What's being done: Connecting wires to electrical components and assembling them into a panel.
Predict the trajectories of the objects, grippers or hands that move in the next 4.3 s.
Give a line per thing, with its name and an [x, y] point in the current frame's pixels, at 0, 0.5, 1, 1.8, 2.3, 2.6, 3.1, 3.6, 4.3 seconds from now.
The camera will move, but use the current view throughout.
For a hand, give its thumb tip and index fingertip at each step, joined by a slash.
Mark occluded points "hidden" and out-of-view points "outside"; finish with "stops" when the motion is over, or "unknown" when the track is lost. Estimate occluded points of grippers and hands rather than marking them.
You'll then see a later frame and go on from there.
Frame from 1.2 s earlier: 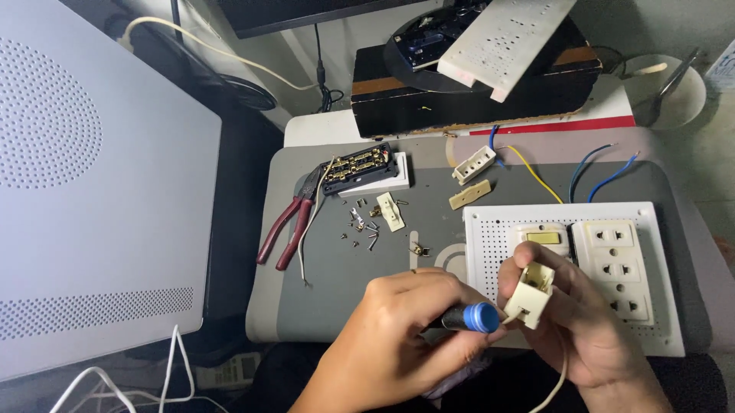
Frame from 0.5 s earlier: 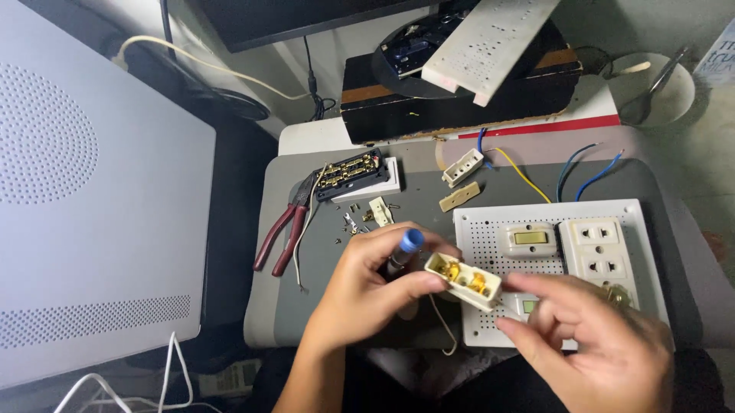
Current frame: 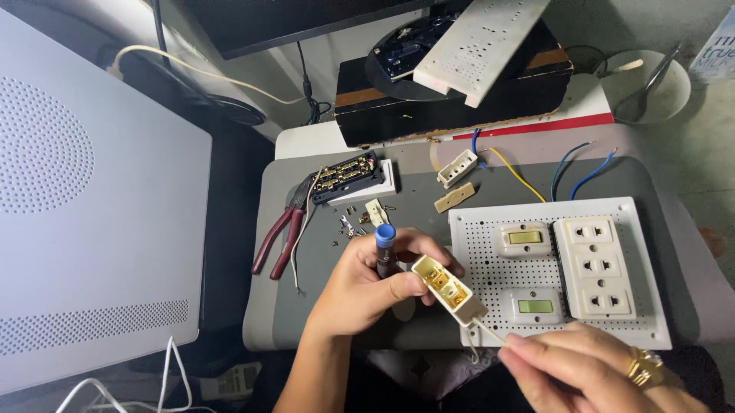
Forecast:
left hand: [428, 282]/[445, 265] [463, 305]/[468, 274] [321, 207]/[326, 224] [321, 197]/[312, 207] [310, 193]/[305, 206] [312, 193]/[305, 209] [304, 192]/[299, 199] [247, 188]/[243, 196] [292, 186]/[280, 193]
right hand: [507, 340]/[515, 333] [480, 333]/[502, 280] [533, 304]/[508, 287] [508, 302]/[494, 264] [511, 312]/[500, 274] [507, 315]/[492, 275] [518, 282]/[511, 254] [531, 277]/[517, 234] [514, 291]/[509, 274]

